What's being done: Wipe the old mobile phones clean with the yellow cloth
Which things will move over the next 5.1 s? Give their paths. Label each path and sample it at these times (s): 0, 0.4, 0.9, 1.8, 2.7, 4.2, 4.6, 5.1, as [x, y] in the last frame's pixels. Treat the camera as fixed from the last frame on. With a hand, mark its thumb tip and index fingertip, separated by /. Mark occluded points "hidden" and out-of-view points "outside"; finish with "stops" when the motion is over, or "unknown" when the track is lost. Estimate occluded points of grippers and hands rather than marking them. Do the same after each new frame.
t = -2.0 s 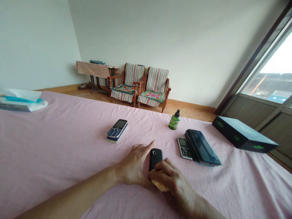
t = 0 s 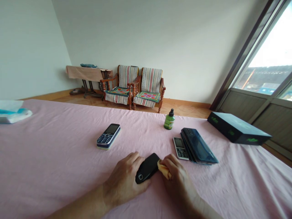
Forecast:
yellow cloth: [164, 170] [165, 168] [166, 170] [164, 177] [151, 159] [148, 164] [146, 186] [151, 160]
black touchscreen phone: [148, 168] [148, 168] [148, 168] [149, 172] [146, 174] [147, 174] [147, 171] [148, 175]
left hand: [145, 178]/[146, 171] [145, 178]/[146, 170] [145, 179]/[146, 171] [150, 197]/[150, 149] [144, 201]/[147, 145] [147, 198]/[146, 143] stops
right hand: [165, 168]/[158, 169] [165, 168]/[158, 166] [166, 167]/[159, 168] [161, 177]/[154, 176] [153, 157]/[145, 160] [153, 163]/[143, 165] [145, 181]/[137, 185] [155, 161]/[146, 159]

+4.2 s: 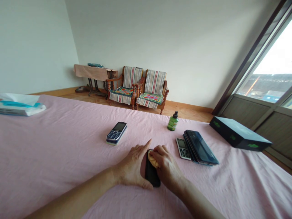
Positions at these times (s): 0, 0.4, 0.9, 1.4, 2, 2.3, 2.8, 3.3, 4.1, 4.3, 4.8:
yellow cloth: [153, 160] [152, 179] [156, 158] [161, 188] [161, 158] [165, 176] [155, 159] [152, 189] [152, 185] [165, 168] [174, 159]
black touchscreen phone: [153, 168] [152, 166] [154, 170] [153, 169] [153, 168] [153, 168] [152, 168] [152, 165] [153, 164] [154, 167] [155, 162]
left hand: [152, 190]/[152, 141] [152, 192]/[152, 141] [152, 192]/[151, 140] [152, 190]/[153, 141] [153, 189]/[152, 141] [153, 188]/[152, 141] [152, 190]/[152, 141] [150, 187]/[153, 141] [150, 189]/[152, 140] [152, 189]/[154, 143] [151, 178]/[158, 154]
right hand: [158, 160]/[149, 161] [151, 175]/[144, 177] [160, 158]/[151, 156] [164, 187]/[154, 181] [162, 159]/[160, 165] [165, 179]/[163, 187] [158, 159]/[150, 161] [150, 182]/[142, 184] [153, 180]/[148, 186] [157, 169]/[161, 179] [168, 161]/[170, 167]

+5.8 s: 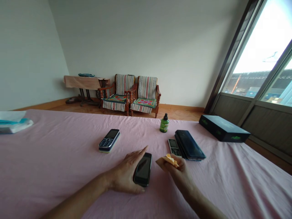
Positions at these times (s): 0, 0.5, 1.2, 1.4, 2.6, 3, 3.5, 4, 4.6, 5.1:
yellow cloth: [168, 161] [175, 180] [176, 177] [176, 178] [174, 179] [175, 178] [174, 177] [176, 178] [153, 158] [158, 186]
black touchscreen phone: [143, 168] [159, 151] [177, 144] stops
dark blue keypad phone with silver trim: [109, 139] [109, 139] [109, 139] [109, 139] [110, 138] [112, 139] [141, 165] [147, 172] stops
left hand: [141, 194]/[147, 147] [160, 169]/[162, 134] [179, 159]/[177, 130] [179, 159]/[176, 129] [118, 137]/[108, 124] [115, 140]/[112, 127] [142, 175]/[142, 150] [146, 196]/[146, 149] [147, 203]/[144, 147] [148, 203]/[145, 147]
right hand: [164, 164]/[170, 170] [167, 175]/[171, 187] [168, 172]/[175, 186] [168, 172]/[175, 186] [167, 176]/[172, 190] [168, 174]/[172, 187] [167, 174]/[172, 187] [168, 174]/[170, 185] [155, 157]/[149, 156] [153, 183]/[149, 187]

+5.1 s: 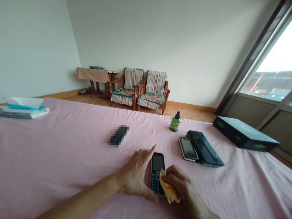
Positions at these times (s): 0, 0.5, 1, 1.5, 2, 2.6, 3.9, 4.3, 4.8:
yellow cloth: [169, 189] [155, 163] [155, 162] [159, 168] [157, 167] [158, 168] [157, 169] [169, 187] [170, 185]
right hand: [164, 185]/[160, 188] [158, 159]/[153, 162] [160, 160]/[154, 163] [158, 165]/[151, 167] [157, 164]/[149, 165] [158, 165]/[148, 165] [159, 166]/[148, 164] [166, 180]/[157, 180] [166, 178]/[160, 182]

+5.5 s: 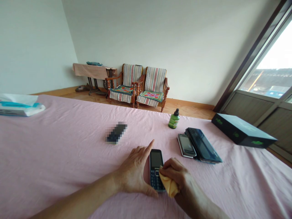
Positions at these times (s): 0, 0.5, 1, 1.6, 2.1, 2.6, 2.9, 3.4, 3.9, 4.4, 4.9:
yellow cloth: [169, 185] [172, 190] [170, 184] [167, 181] [165, 182] [165, 189] [168, 193] [170, 190] [171, 185] [165, 188] [159, 186]
right hand: [169, 179]/[160, 183] [167, 181]/[161, 187] [165, 176]/[158, 181] [160, 175]/[154, 177] [159, 176]/[152, 179] [158, 180]/[154, 185] [161, 182]/[157, 188] [163, 183]/[157, 189] [166, 177]/[159, 183] [159, 181]/[152, 185] [155, 178]/[148, 182]

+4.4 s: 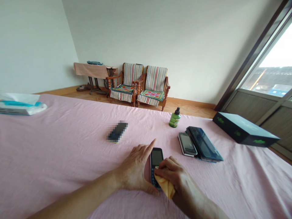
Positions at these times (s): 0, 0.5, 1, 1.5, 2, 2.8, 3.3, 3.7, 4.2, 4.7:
yellow cloth: [166, 186] [159, 183] [170, 177] [170, 176] [162, 188] [162, 188] [163, 193] stops
left hand: [157, 195]/[156, 140] [157, 191]/[156, 139] [161, 197]/[158, 142] [160, 201]/[156, 142] [154, 195]/[155, 142] [156, 196]/[156, 142] [157, 196]/[156, 142] [155, 195]/[156, 142] stops
right hand: [160, 178]/[153, 182] [156, 176]/[149, 180] [168, 172]/[159, 173] [170, 177]/[159, 172] [157, 179]/[151, 180] [158, 180]/[151, 183] [159, 183]/[150, 186] [159, 184]/[150, 187] [159, 190]/[149, 186] [159, 184]/[154, 186]

